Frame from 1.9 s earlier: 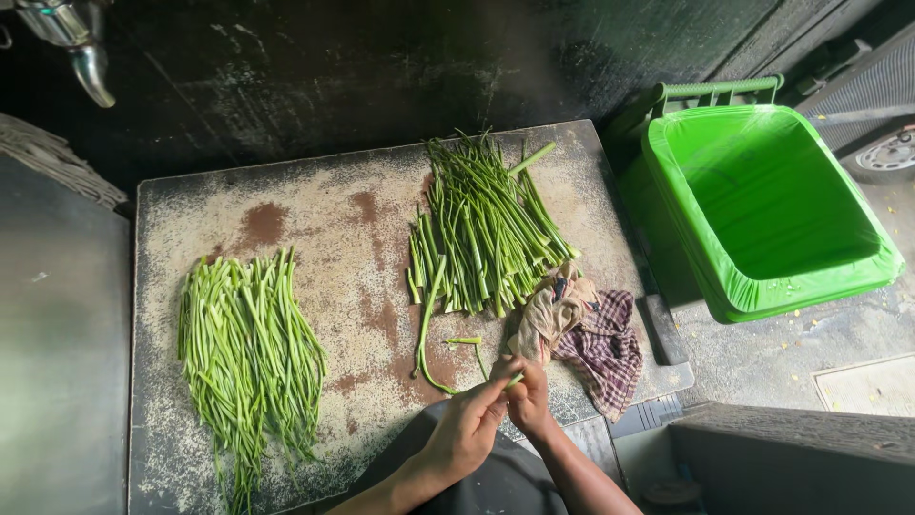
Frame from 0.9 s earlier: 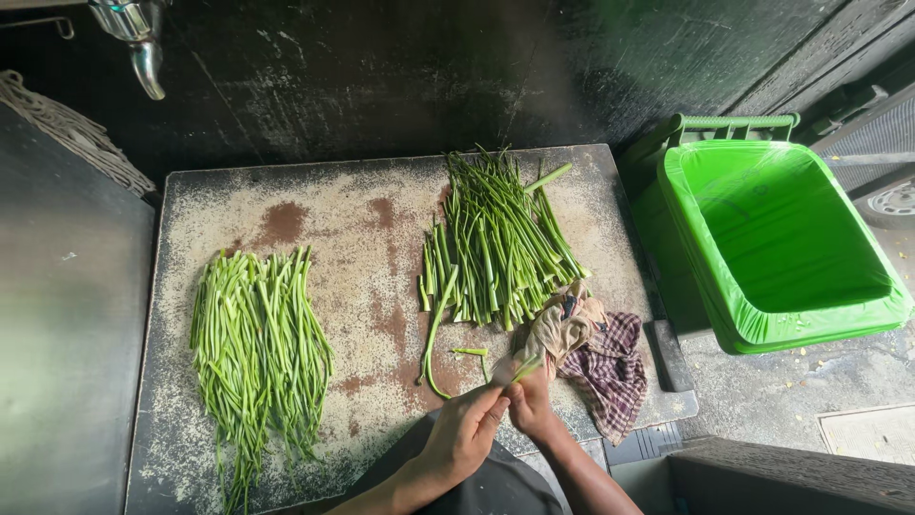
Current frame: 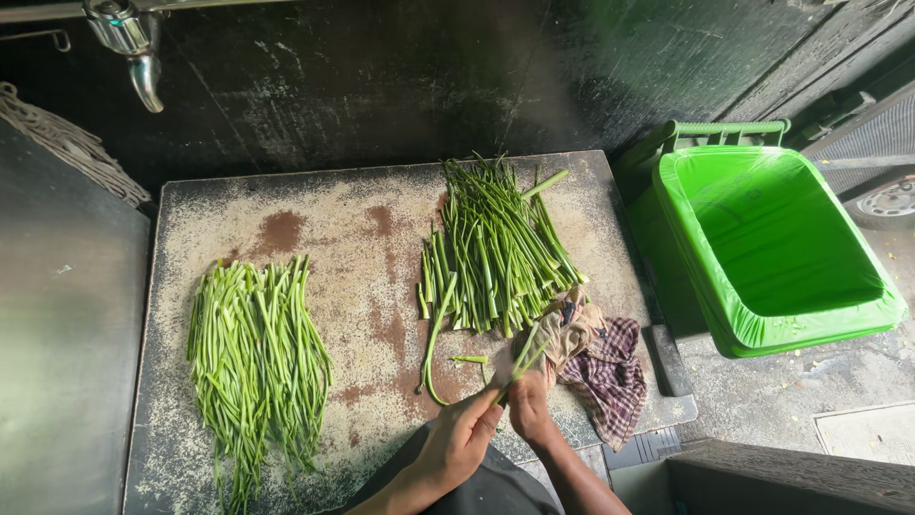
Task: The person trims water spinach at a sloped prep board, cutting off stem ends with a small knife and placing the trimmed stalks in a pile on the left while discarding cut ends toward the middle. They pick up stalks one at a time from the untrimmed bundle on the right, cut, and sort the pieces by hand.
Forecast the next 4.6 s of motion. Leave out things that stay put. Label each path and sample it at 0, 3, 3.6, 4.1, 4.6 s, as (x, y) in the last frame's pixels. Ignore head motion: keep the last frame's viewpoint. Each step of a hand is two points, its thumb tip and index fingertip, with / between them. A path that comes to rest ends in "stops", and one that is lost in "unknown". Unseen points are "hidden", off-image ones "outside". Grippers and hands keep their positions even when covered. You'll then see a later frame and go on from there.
small kitchen knife: (502, 369) hidden hidden (477, 352) (477, 367)
long curved spinach stalk: (432, 340) hidden hidden (503, 347) (509, 341)

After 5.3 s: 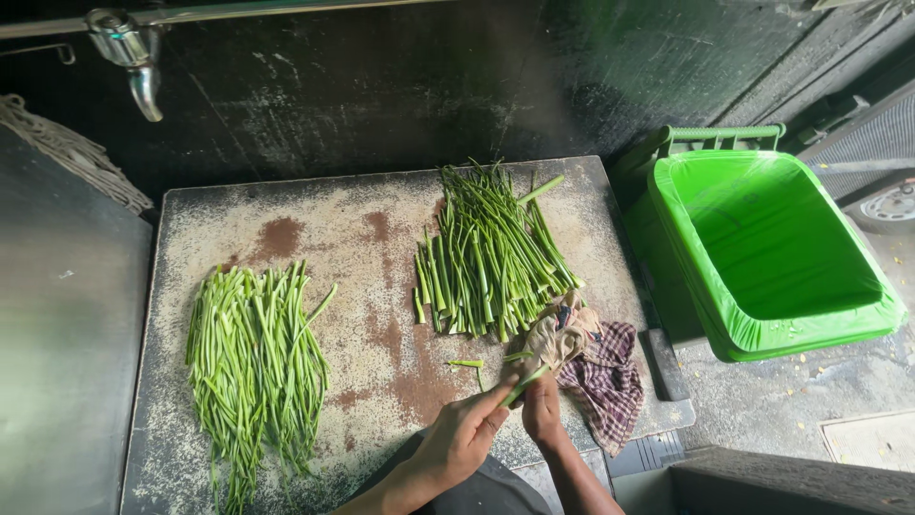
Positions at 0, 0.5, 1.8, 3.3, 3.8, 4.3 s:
small kitchen knife: (526, 372) (515, 374) hidden (469, 343) (389, 455) (403, 445)
long curved spinach stalk: (526, 379) (526, 376) (514, 364) (472, 404) (386, 366) (345, 337)
left hand: (505, 409)/(513, 379) (506, 404)/(515, 369) (496, 399)/(496, 350) (430, 356)/(461, 371) (368, 295)/(377, 289) (342, 302)/(332, 290)
right hand: (531, 384)/(505, 387) (516, 395)/(503, 393) (522, 380)/(494, 373) (482, 370)/(471, 404) (411, 454)/(432, 465) (423, 459)/(435, 475)

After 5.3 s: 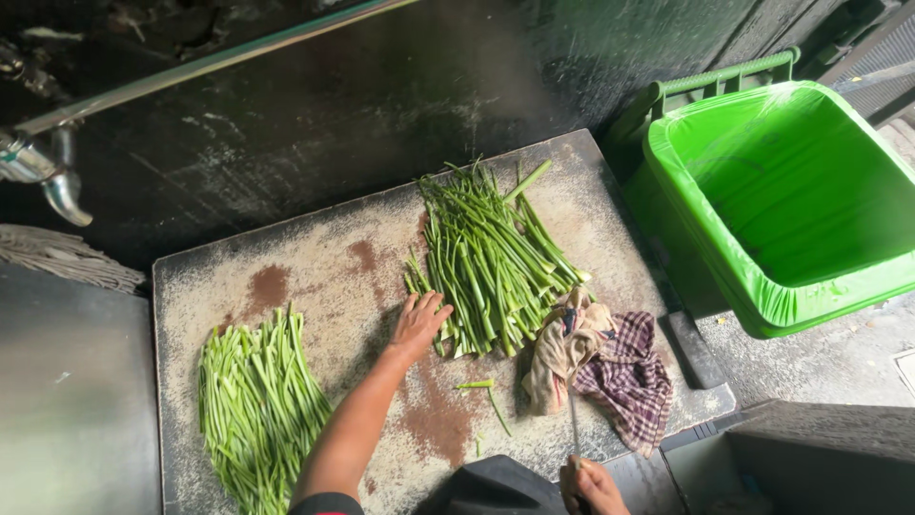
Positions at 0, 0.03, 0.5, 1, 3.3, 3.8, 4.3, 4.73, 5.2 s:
small kitchen knife: (575, 441) (578, 439) (563, 385) (560, 347) hidden hidden (506, 379) (513, 343) (494, 379)
thick green spinach stalk: hidden hidden (446, 328) (538, 389) hidden (430, 323) (420, 362) (499, 380) (510, 375)
straight dark green stalk: hidden hidden hidden hidden hidden (451, 402) (410, 379) stops
small bunch of short stems: (416, 278) (414, 277) (397, 303) (419, 297) stops
left hand: (431, 317)/(455, 301) (428, 315)/(452, 302) (432, 326)/(448, 321) (527, 418)/(527, 372) unknown
right hand: (581, 468)/(571, 481) (584, 465)/(573, 478) (562, 413)/(557, 424) (552, 399)/(552, 379) unknown

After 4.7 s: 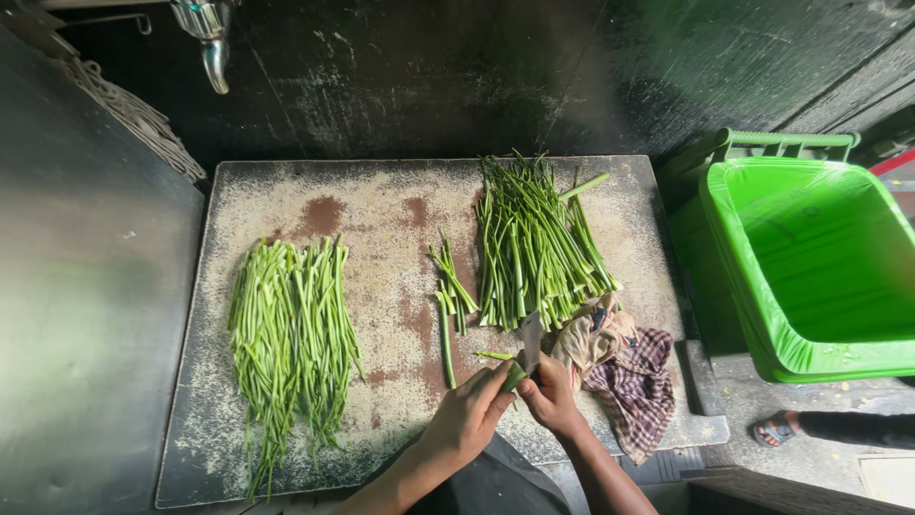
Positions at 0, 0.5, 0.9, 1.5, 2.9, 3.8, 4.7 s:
small kitchen knife: (532, 346) (503, 375) (508, 365) (502, 386) (489, 369) (457, 396) hidden
thick green spinach stalk: (513, 376) (523, 374) (530, 367) (531, 360) (502, 372) (370, 316) (521, 381)
left hand: (513, 397)/(511, 357) (522, 401)/(519, 370) (522, 403)/(523, 385) (514, 410)/(514, 399) (469, 408)/(478, 383) (384, 314)/(379, 313) (524, 406)/(525, 352)
right hand: (522, 384)/(519, 374) (533, 388)/(530, 392) (537, 380)/(525, 390) (530, 392)/(513, 396) (507, 388)/(493, 410) (476, 409)/(482, 432) (525, 386)/(519, 378)

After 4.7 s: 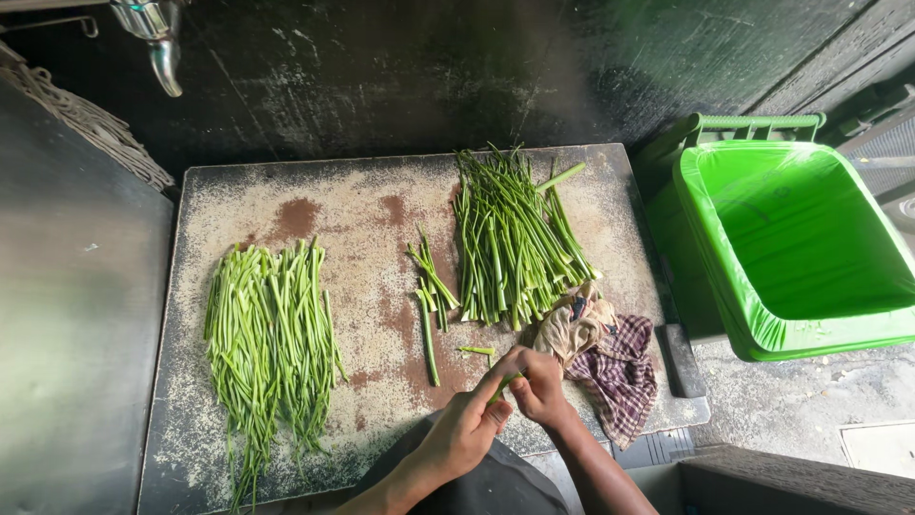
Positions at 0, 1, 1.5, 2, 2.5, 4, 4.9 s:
small kitchen knife: hidden (517, 363) (510, 378) hidden hidden hidden (494, 381)
left hand: (511, 404)/(510, 351) (493, 407)/(503, 367) (506, 415)/(509, 381) (503, 419)/(509, 377) (502, 421)/(514, 381) (493, 427)/(496, 394) (485, 415)/(494, 388)
right hand: (512, 384)/(507, 376) (504, 395)/(505, 383) (519, 390)/(508, 392) (524, 391)/(513, 397) (526, 401)/(509, 399) (513, 399)/(500, 402) (504, 407)/(494, 415)

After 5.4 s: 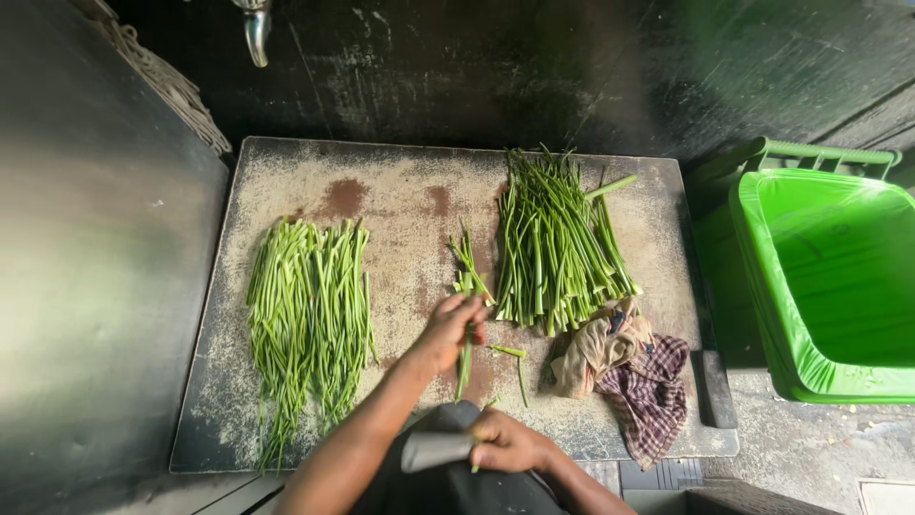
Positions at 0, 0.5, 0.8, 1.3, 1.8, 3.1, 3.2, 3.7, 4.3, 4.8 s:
small kitchen knife: (446, 449) (512, 352) (528, 334) (545, 355) (528, 380) (525, 359) (522, 360) (499, 380) (473, 402) (535, 400)
thick green spinach stalk: (466, 358) (459, 338) (509, 376) (524, 383) (526, 390) (532, 373) (528, 374) (475, 411) (345, 285) hidden
left hand: (480, 298)/(491, 300) (455, 349)/(464, 334) (501, 390)/(516, 361) (511, 401)/(529, 372) (521, 411)/(539, 386) (514, 409)/(515, 386) (510, 413)/(514, 390) (484, 354)/(477, 366) (383, 294)/(354, 276) (416, 342)/(414, 316)
right hand: (482, 453)/(484, 459) (517, 379)/(508, 394) (520, 377)/(516, 370) (532, 393)/(524, 382) (531, 393)/(528, 390) (524, 391)/(510, 392) (523, 391)/(509, 394) (471, 419)/(476, 424) (487, 424)/(491, 441) (531, 428)/(524, 449)

